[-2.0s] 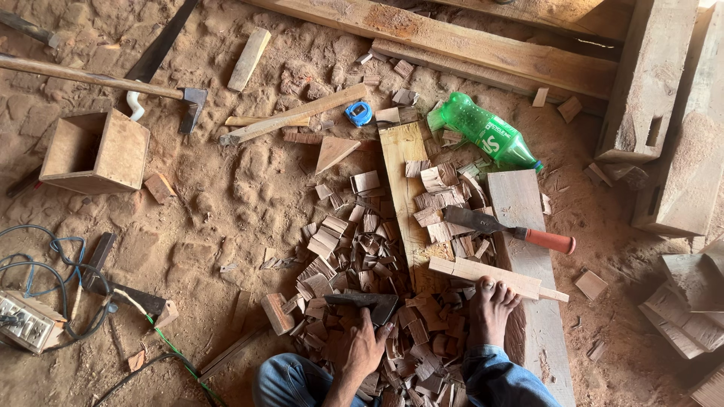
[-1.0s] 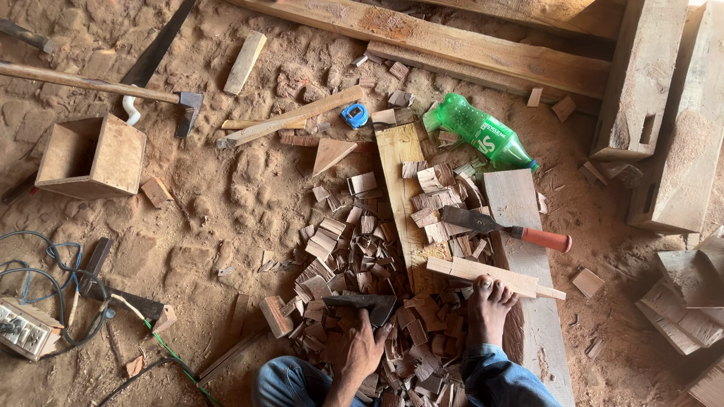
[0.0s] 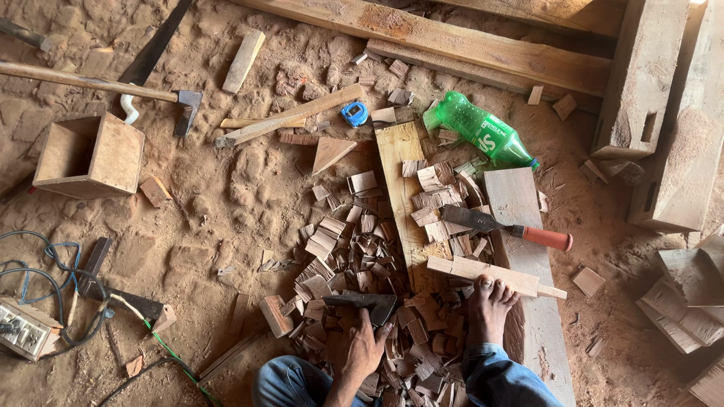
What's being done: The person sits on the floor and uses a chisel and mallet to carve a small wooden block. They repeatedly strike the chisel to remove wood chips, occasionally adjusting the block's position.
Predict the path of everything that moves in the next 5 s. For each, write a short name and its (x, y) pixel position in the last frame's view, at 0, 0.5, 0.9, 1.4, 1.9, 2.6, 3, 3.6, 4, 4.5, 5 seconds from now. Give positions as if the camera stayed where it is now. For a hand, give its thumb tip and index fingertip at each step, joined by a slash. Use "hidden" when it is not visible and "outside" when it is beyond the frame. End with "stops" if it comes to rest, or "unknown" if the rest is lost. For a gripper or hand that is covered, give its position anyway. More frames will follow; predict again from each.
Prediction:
chisel with red handle: (509, 230) (509, 230) (509, 230) (509, 230) (509, 230) (550, 182) (479, 221) (455, 217) (456, 222) (443, 232) (441, 232)
steel adze hammer with wooden handle: (366, 310) (366, 310) (366, 310) (366, 310) (366, 310) (366, 310) (368, 317) (369, 321) (367, 321) (171, 234) (180, 304)
left hand: (387, 325)/(360, 307) (387, 327)/(361, 307) (388, 326)/(360, 306) (388, 326)/(360, 307) (390, 333)/(363, 311) (388, 324)/(360, 304) (382, 328)/(359, 305) (381, 335)/(375, 338) (386, 346)/(377, 344) (310, 276)/(294, 255) (270, 305)/(262, 303)
right hand: (485, 295)/(484, 280) (487, 293)/(484, 279) (487, 292)/(484, 279) (477, 292)/(481, 274) (467, 216)/(462, 188) (540, 183)/(562, 166) (467, 195)/(478, 184) (423, 201)/(441, 206) (425, 212)/(435, 213) (418, 239)/(430, 241) (427, 251)/(432, 245)

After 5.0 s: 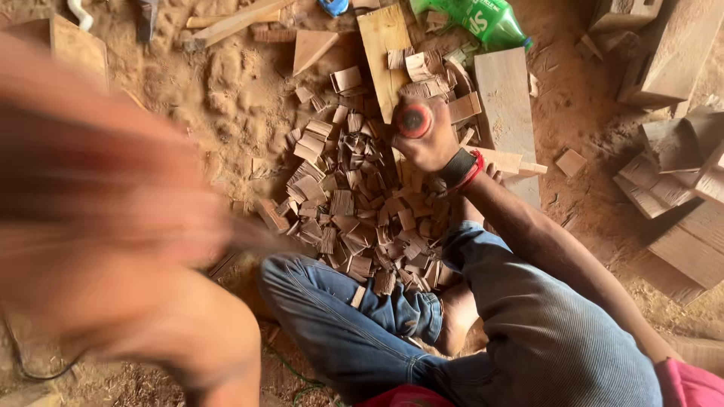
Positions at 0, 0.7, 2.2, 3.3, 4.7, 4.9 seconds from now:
chisel with red handle: (413, 124) (412, 143) (434, 87) (413, 121) (403, 130) (405, 129)
steel adze hammer with wooden handle: (147, 203) (150, 141) (260, 216) (210, 176) (245, 103) (110, 150)
left hand: (241, 202)/(233, 201) (194, 165)/(179, 144) (336, 171)/(330, 188) (322, 188)/(326, 188) (332, 161)/(332, 148) (289, 138)/(279, 113)
right hand: (398, 144)/(403, 136) (403, 159)/(406, 143) (411, 64)/(427, 71) (387, 146)/(401, 117) (393, 156)/(398, 118) (396, 146)/(400, 117)

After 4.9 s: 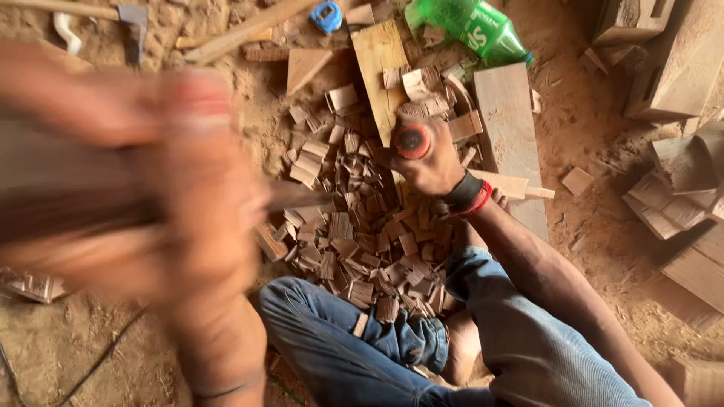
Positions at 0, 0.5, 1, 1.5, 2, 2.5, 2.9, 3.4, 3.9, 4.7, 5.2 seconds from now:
chisel with red handle: (412, 145) (448, 135) (418, 130) (418, 130) (417, 135) hidden hidden hidden hidden hidden (449, 164)
steel adze hammer with wooden handle: (102, 192) (306, 162) (249, 246) (249, 247) (250, 258) (323, 195) (295, 184) (298, 182) (346, 157) (378, 165) (259, 179)
left hand: (293, 168)/(281, 141) (367, 207)/(357, 193) (328, 214)/(324, 222) (331, 217)/(321, 221) (333, 222)/(319, 213) (378, 187)/(342, 133) (386, 211)/(348, 143) (397, 204)/(369, 149) (395, 214)/(380, 167) (431, 181)/(406, 146) (349, 231)/(340, 184)
right hand: (402, 162)/(406, 131) (418, 147)/(429, 141) (375, 139)/(402, 135) (374, 141)/(402, 136) (377, 148)/(402, 143) (406, 182)/(413, 145) (434, 201)/(436, 139) (428, 199)/(431, 133) (416, 195)/(426, 162) (428, 180)/(426, 144) (418, 170)/(425, 169)

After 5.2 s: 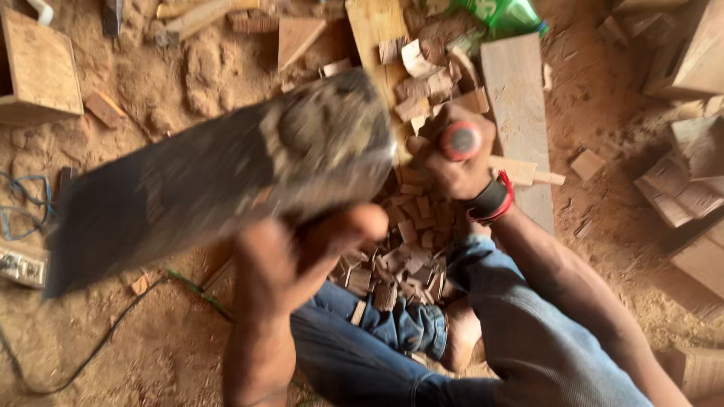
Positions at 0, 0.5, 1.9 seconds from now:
chisel with red handle: (456, 145) hidden (551, 117)
steel adze hammer with wooden handle: (238, 175) (361, 140) (221, 219)
small wooden block with tenon: (511, 170) (511, 170) (455, 133)
left hand: (344, 237)/(334, 176) (407, 188)/(383, 151) (268, 237)/(290, 189)
right hand: (422, 151)/(429, 150) (411, 146)/(420, 147) (454, 134)/(462, 113)

